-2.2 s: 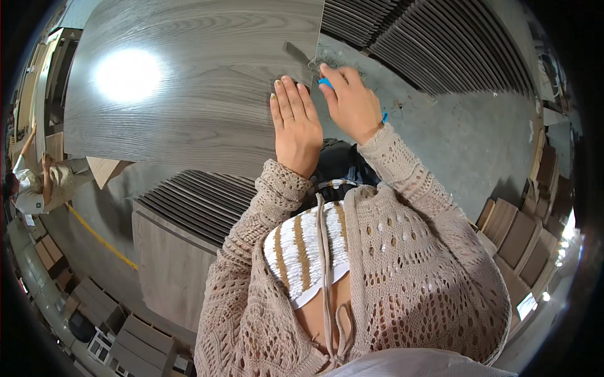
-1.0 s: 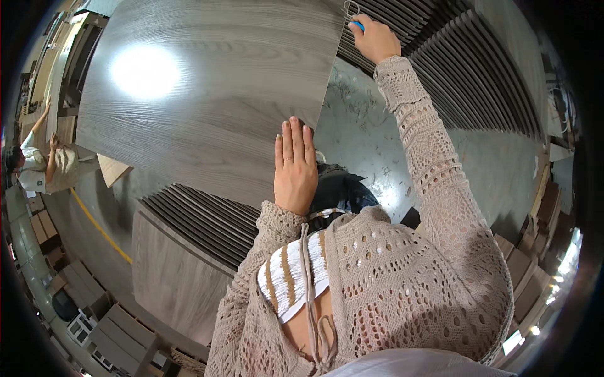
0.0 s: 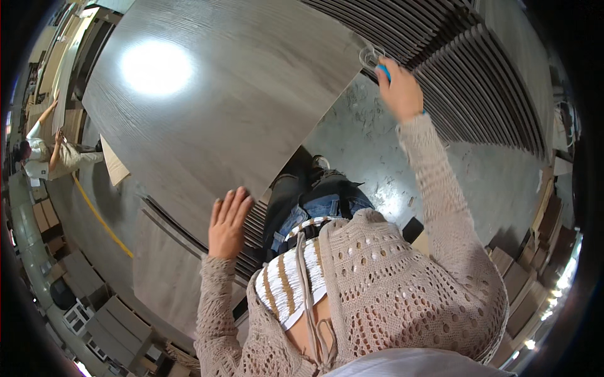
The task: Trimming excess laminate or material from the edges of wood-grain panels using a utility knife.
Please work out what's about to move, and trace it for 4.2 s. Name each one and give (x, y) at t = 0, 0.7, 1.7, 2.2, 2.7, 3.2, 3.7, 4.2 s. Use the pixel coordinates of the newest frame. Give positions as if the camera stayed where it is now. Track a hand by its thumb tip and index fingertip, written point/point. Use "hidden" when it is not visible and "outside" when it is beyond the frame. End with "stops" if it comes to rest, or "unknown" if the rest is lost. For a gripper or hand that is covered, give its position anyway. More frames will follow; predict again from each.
grey wood-grain panel: (217, 108) (200, 121) (203, 135) (216, 138) (217, 143) (216, 136) (216, 136) (212, 127)
blue-handled utility knife: (379, 66) (375, 107) (366, 126) (384, 157) (355, 111) (305, 47) (376, 136) (354, 99)
left hand: (236, 219)/(248, 196) (305, 110)/(298, 82) (287, 154)/(298, 125) (292, 175)/(296, 148) (305, 182)/(310, 155) (301, 174)/(309, 147) (291, 165)/(303, 136) (276, 192)/(269, 165)
right hand: (377, 69)/(381, 60) (372, 113)/(376, 100) (366, 134)/(367, 118) (383, 165)/(382, 148) (360, 121)/(355, 103) (307, 55)/(312, 47) (368, 148)/(373, 137) (344, 108)/(356, 106)

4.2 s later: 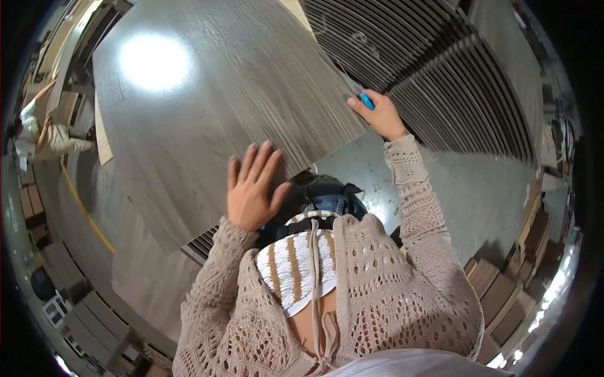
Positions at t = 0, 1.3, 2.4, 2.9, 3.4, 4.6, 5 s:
grey wood-grain panel: (222, 104) (193, 106) (198, 130) (198, 130) (205, 131) (210, 136) (213, 135)
blue-handled utility knife: (361, 95) (316, 116) (301, 155) (307, 90) (307, 118) (367, 77) (355, 50)
long thin strip of edge trim: hidden hidden hidden hidden (303, 112) (351, 54) (327, 32)
left hand: (278, 181)/(274, 151) (285, 118)/(258, 87) (273, 159)/(255, 131) (275, 152)/(264, 123) (270, 174)/(258, 143) (320, 157)/(311, 128) (296, 159)/(289, 131)
right hand: (352, 102)/(362, 104) (318, 126)/(320, 108) (304, 164)/(303, 145) (305, 103)/(309, 89) (308, 131)/(310, 112) (362, 80)/(368, 71) (353, 54)/(358, 46)

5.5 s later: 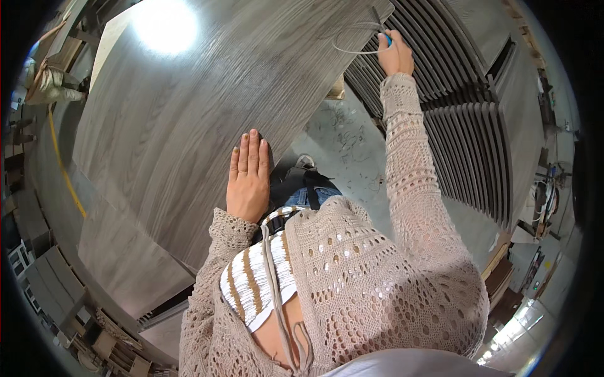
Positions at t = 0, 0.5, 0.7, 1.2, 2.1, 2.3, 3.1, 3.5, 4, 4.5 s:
grey wood-grain panel: (217, 108) (217, 108) (223, 80) (238, 83) (229, 82) (216, 87) (216, 87) (216, 87) (183, 77) (221, 80)
blue-handled utility knife: (385, 34) (395, 29) (400, 69) (389, 133) (405, 136) (400, 155) (380, 76) outside (346, 27) (391, 104)
long thin strip of edge trim: (343, 40) (362, 28) (357, 62) (353, 131) (355, 141) (353, 145) (367, 114) (281, 54) (306, 59) (348, 125)
left hand: (256, 172)/(262, 140) (242, 186)/(244, 158) (199, 202)/(212, 182) (240, 164)/(240, 123) (298, 143)/(323, 119) (290, 144)/(318, 118) (274, 165)/(302, 138) (264, 167)/(287, 136) (171, 177)/(162, 161) (189, 151)/(173, 129)
right hand: (380, 35)/(386, 34) (392, 29)/(398, 30) (395, 68)/(401, 66) (386, 133)/(394, 127) (399, 138)/(405, 130) (397, 158)/(403, 147) (377, 82)/(379, 69) outside (334, 33)/(349, 40) (377, 103)/(386, 112)

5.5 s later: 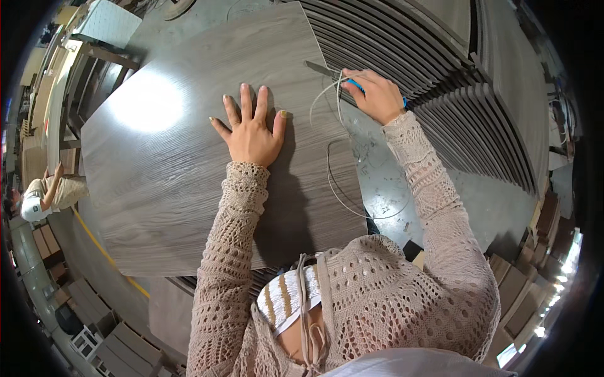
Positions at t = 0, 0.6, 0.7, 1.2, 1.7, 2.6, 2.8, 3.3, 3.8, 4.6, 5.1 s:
blue-handled utility knife: (345, 80) (315, 5) (333, 9) (396, 116) (321, 42) (308, 13) (309, 23) (332, 67) (331, 55) (375, 176) (375, 223)
long thin strip of edge trim: (332, 141) (300, 62) (310, 40) hidden hidden hidden hidden hidden hidden hidden hidden
left hand: (280, 115)/(262, 89) (282, 118)/(264, 91) (285, 116)/(268, 89) (275, 112)/(259, 88) (267, 114)/(253, 91) unknown
right hand: (346, 85)/(347, 76) (313, 9)/(321, 8) (328, 11)/(337, 11) (382, 109)/(388, 116) (311, 11)/(314, 26) (285, 2)/(300, 15) (287, 17)/(304, 30) (309, 70)/(329, 77) (310, 44)/(321, 59) (344, 178)/(366, 181) (353, 227)/(362, 229)

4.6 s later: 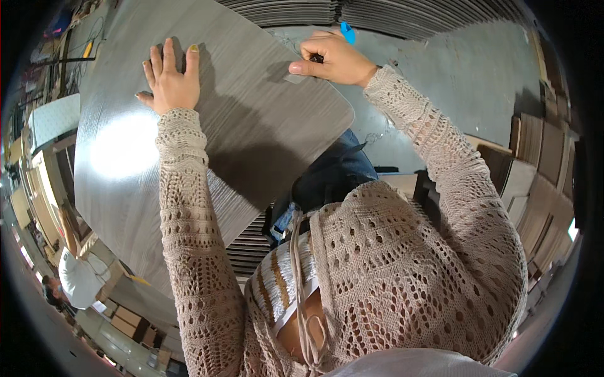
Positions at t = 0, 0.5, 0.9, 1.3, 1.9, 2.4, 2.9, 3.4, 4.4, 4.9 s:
grey wood-grain panel: (198, 123) (198, 123) (182, 98) (166, 111) (129, 145) (127, 174) (127, 174) (140, 159) (166, 143) (159, 148)
blue-handled utility knife: (326, 52) (367, 108) (339, 42) outside outside outside (238, 30) (243, 5) outside outside
left hand: (196, 49)/(167, 41) (195, 30)/(169, 23) (156, 76)/(143, 63) (167, 134)/(139, 128) (207, 96)/(167, 80) unknown
right hand: (290, 73)/(322, 64) (343, 124)/(358, 122) (348, 25)/(336, 44) outside outside outside (198, 40)/(227, 35) (197, 11)/(227, 12) outside outside

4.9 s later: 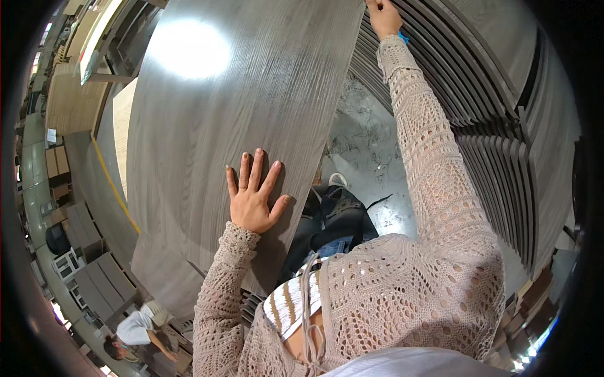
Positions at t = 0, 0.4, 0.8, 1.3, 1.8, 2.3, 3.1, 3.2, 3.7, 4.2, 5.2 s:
grey wood-grain panel: (241, 113) (241, 113) (241, 113) (259, 107) (279, 123) (289, 138) (298, 130) (298, 130) (293, 115) (280, 116) (282, 119)
blue-handled utility knife: (387, 21) (378, 43) (380, 81) (387, 81) (416, 58) (403, 107) (400, 189) (394, 201) (392, 186) (416, 175) (401, 56)
right hand: outside/(375, 7) (351, 26)/(362, 36) (353, 67)/(364, 78) (360, 68)/(373, 78) (387, 31)/(399, 47) (384, 96)/(394, 107) (380, 186)/(389, 191) (373, 198)/(383, 202) (419, 173)/(400, 179) (441, 156)/(426, 163) (377, 56)/(389, 63)

